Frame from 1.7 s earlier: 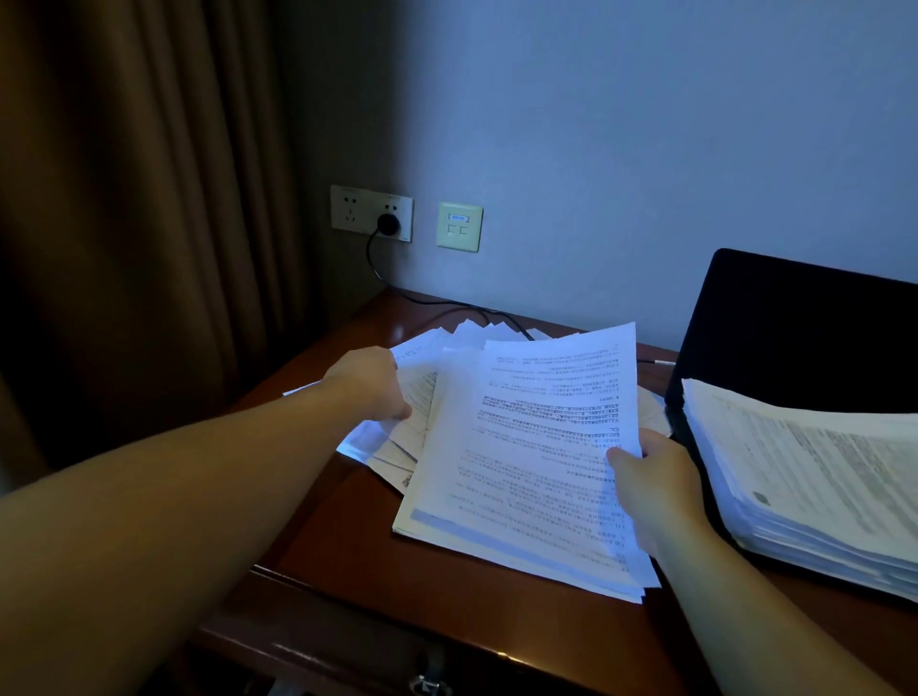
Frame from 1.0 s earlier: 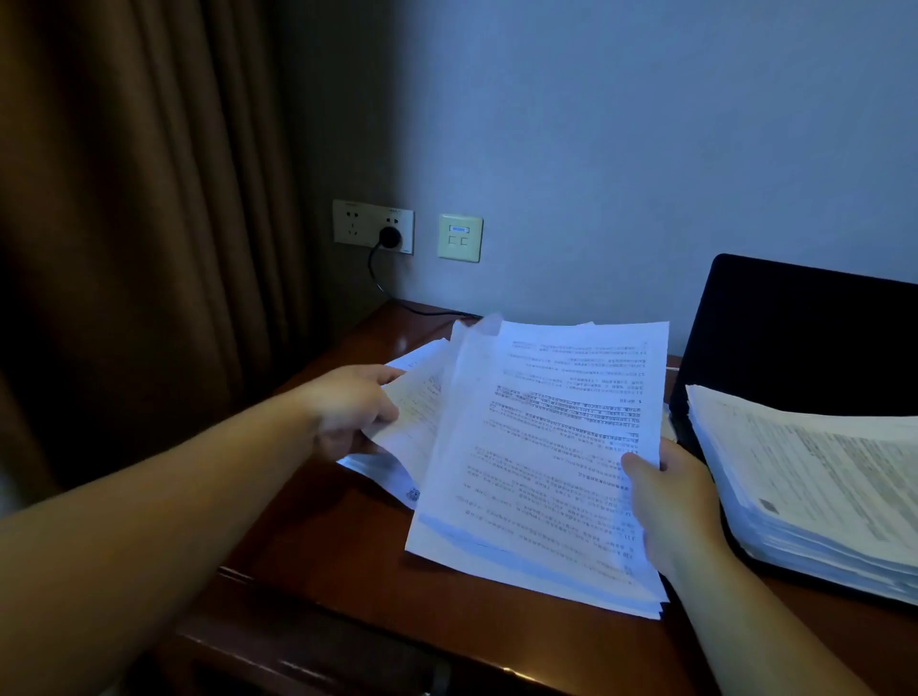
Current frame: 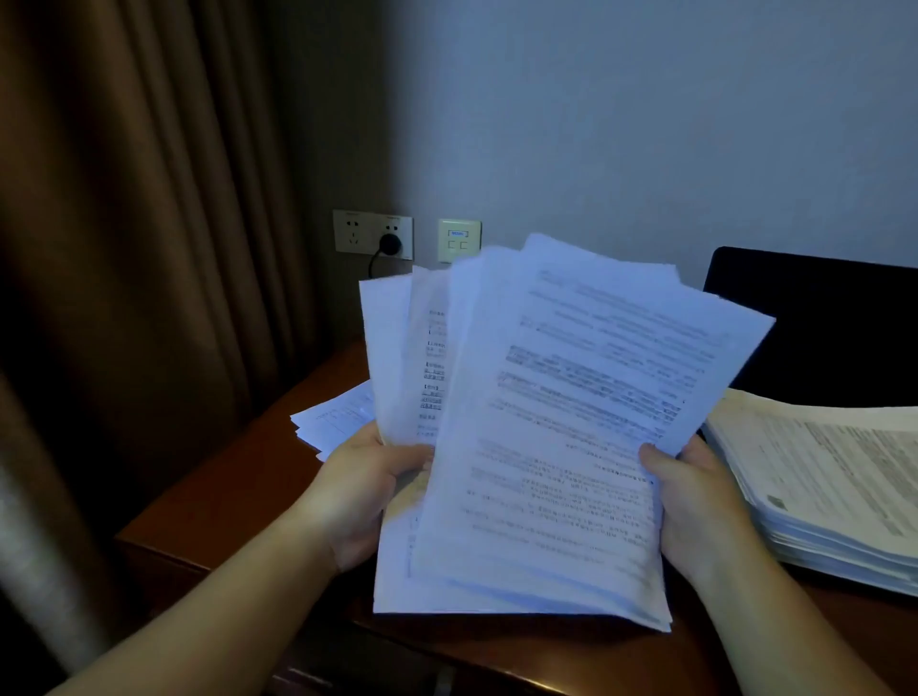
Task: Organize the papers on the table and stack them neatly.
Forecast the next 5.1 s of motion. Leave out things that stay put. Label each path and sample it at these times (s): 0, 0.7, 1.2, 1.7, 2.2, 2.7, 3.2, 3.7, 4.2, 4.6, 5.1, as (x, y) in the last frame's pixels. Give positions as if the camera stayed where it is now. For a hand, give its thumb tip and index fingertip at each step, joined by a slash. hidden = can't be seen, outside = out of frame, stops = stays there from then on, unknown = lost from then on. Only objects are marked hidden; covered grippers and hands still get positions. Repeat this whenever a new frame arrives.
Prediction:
bunch of printed text pages: (538, 438) (530, 439) (529, 435) (518, 444) (526, 432) (540, 429) (528, 440) (521, 434) (497, 432) (480, 456) (485, 502)
left hand: (440, 457)/(455, 422) (424, 427)/(435, 411) (411, 442)/(426, 413) (408, 440)/(420, 417) (409, 441)/(417, 419) (424, 456)/(427, 426) (409, 454)/(409, 420) (411, 452)/(410, 422) (413, 459)/(415, 429) (407, 457)/(409, 426) (410, 453)/(412, 419)
right hand: (634, 448)/(626, 412) (639, 452)/(633, 423) (656, 457)/(648, 435) (631, 461)/(628, 424) (643, 440)/(647, 406) (652, 445)/(661, 425) (651, 441)/(654, 412) (637, 383)/(614, 355) (609, 305)/(602, 314) (585, 351)/(543, 369) (464, 454)/(420, 454)

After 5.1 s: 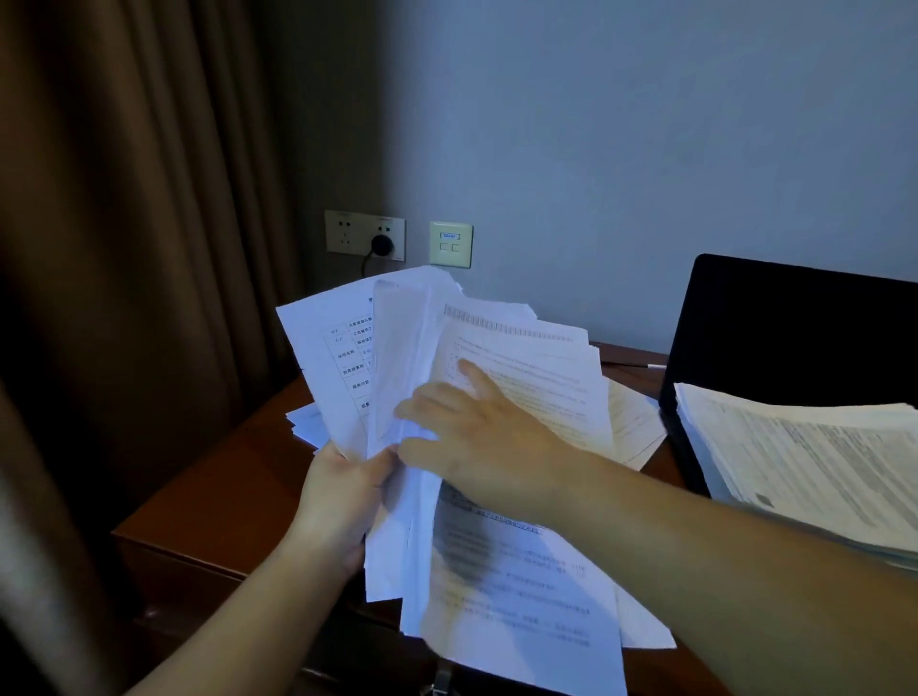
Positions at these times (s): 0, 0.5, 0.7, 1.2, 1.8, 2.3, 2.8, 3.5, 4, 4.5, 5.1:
bunch of printed text pages: (480, 495) (478, 466) (488, 468) (493, 466) (501, 464) (504, 463) (507, 468) (507, 468) (510, 455) (508, 453) (502, 455)
left hand: (408, 448)/(409, 415) (397, 445)/(392, 417) (395, 445)/(391, 418) (397, 444)/(392, 417) (407, 446)/(402, 408) (424, 454)/(439, 414) (418, 436)/(425, 413) (417, 429)/(421, 412) (418, 422)/(412, 402) (405, 414)/(411, 402) (417, 421)/(413, 415)
right hand: (460, 449)/(418, 450) (516, 415)/(543, 385) (557, 428)/(594, 395) (593, 444)/(630, 392) (589, 441)/(588, 404) (604, 446)/(599, 408) (599, 449)/(593, 424) (603, 449)/(600, 420) (626, 436)/(632, 416) (618, 442)/(616, 410) (602, 442)/(598, 408)

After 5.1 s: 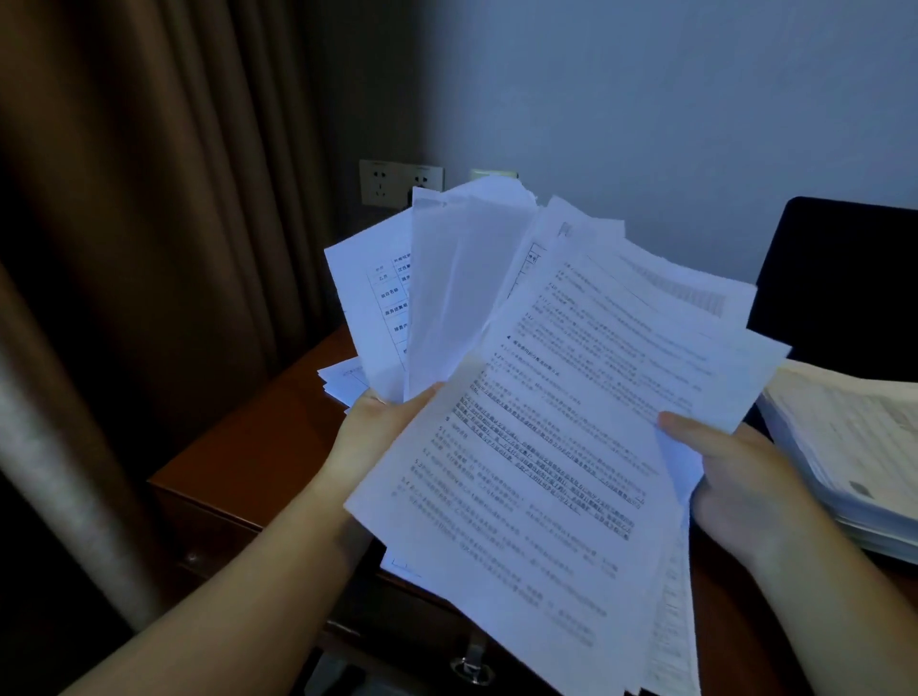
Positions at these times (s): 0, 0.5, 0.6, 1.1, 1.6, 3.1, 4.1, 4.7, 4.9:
bunch of printed text pages: (545, 423) (549, 427) (550, 427) (559, 428) (558, 430) (577, 446) (577, 460) (629, 366) (632, 387)
left hand: (452, 382)/(448, 376) (462, 394)/(466, 384) (468, 392)/(469, 376) (436, 372)/(454, 361) (453, 382)/(458, 364) (465, 394)/(457, 410) (500, 367)/(481, 294) (538, 300)/(489, 224) (526, 314)/(508, 249)
right hand: (661, 414)/(658, 376) (659, 411)/(656, 378) (657, 403)/(658, 379) (673, 419)/(675, 388) (666, 421)/(659, 387) (659, 424)/(648, 388) (649, 395)/(647, 361) (744, 316)/(751, 253) (743, 320)/(757, 260)

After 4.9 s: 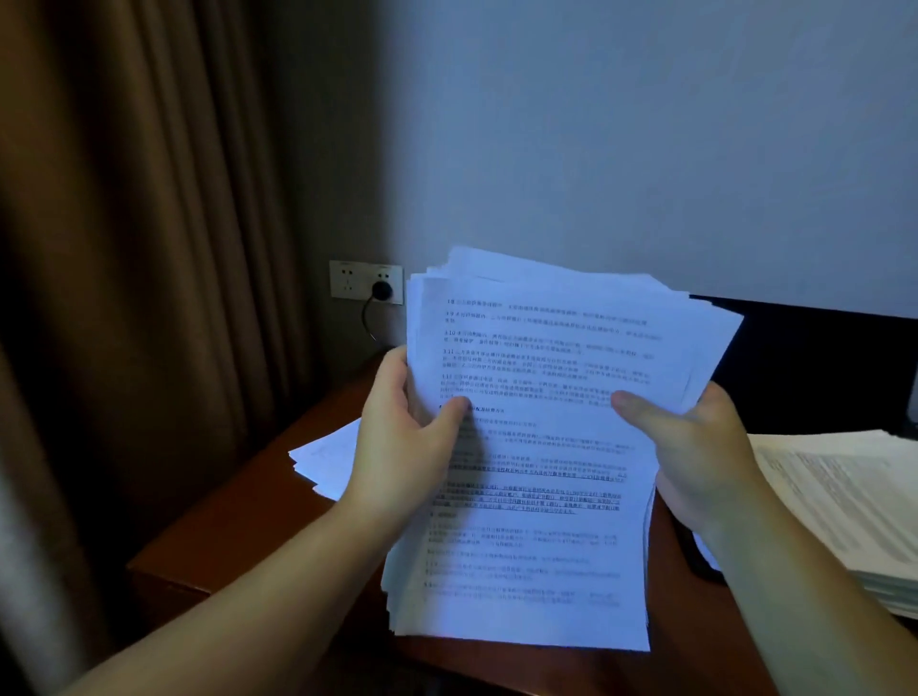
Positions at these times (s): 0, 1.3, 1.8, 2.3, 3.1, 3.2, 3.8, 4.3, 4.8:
bunch of printed text pages: (539, 452) (542, 485) (583, 473) (633, 432) (658, 429) (688, 426) (835, 462) (815, 469) (786, 487)
left hand: (458, 399)/(440, 353) (468, 485)/(461, 507) (501, 465)/(505, 473) (561, 471)/(557, 456) (562, 504)/(566, 489) (580, 487)/(579, 471) (720, 464)/(703, 442) (713, 469)/(695, 446) (703, 467)/(683, 472)

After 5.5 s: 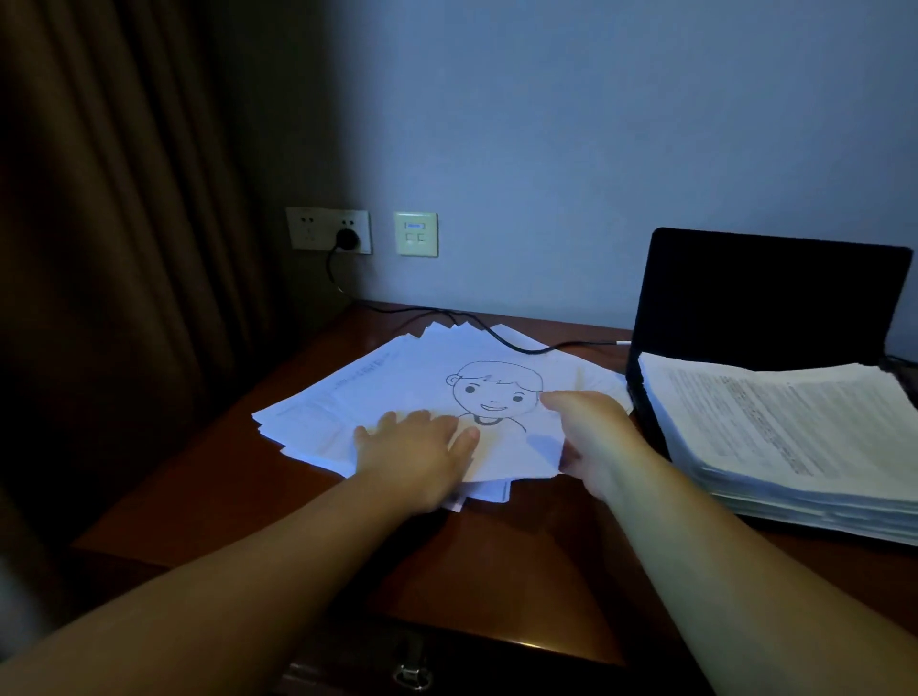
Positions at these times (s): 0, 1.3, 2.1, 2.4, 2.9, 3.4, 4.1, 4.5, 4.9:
bunch of papers with cartoon boy drawing: (473, 413) (501, 429) (500, 410) (499, 388) (511, 378) (531, 369) (513, 401) (499, 434) (507, 410)
left hand: (464, 448)/(453, 440) (382, 414)/(388, 406) (390, 429)/(412, 408) (401, 439)/(416, 407) (388, 415)/(398, 392) (368, 413)/(372, 389) (365, 382)/(379, 364) (395, 425)/(411, 395) (379, 431)/(398, 393)
right hand: (542, 397)/(545, 400) (549, 429)/(580, 368) (569, 432)/(603, 378) (570, 430)/(571, 410) (584, 411)/(580, 386) (592, 416)/(592, 390) (576, 420)/(567, 391) (566, 427)/(554, 406) (585, 417)/(575, 396)

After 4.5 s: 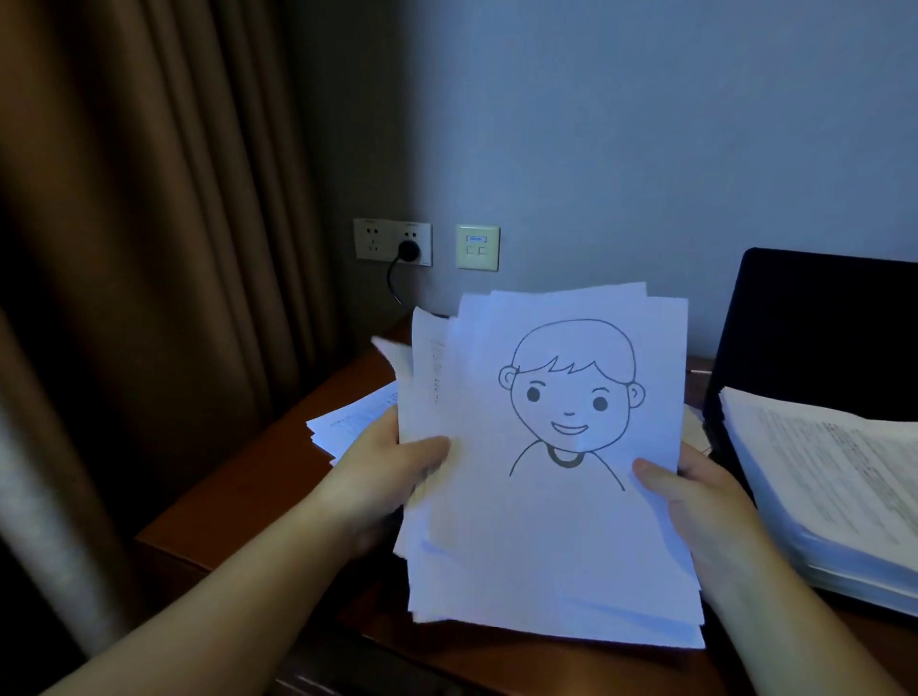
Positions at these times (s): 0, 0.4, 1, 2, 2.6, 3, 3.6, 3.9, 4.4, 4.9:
bunch of papers with cartoon boy drawing: (552, 462) (562, 437) (568, 428) (546, 443) (541, 384) (572, 398) (587, 390) (606, 390) (650, 384) (886, 387)
left hand: (447, 449)/(465, 417) (430, 453)/(451, 414) (427, 425)/(447, 405) (437, 395)/(459, 380) (478, 388)/(441, 339) (484, 399)/(454, 344) (499, 413)/(483, 422) (515, 429)/(510, 428) (529, 452)/(523, 427) (670, 405)/(653, 389)
right hand: (634, 467)/(620, 442) (656, 459)/(645, 433) (656, 454)/(646, 435) (638, 454)/(649, 414) (641, 406)/(643, 360) (649, 423)/(651, 374) (657, 403)/(647, 403) (662, 430)/(657, 432) (704, 477)/(684, 500) (865, 478)/(876, 512)

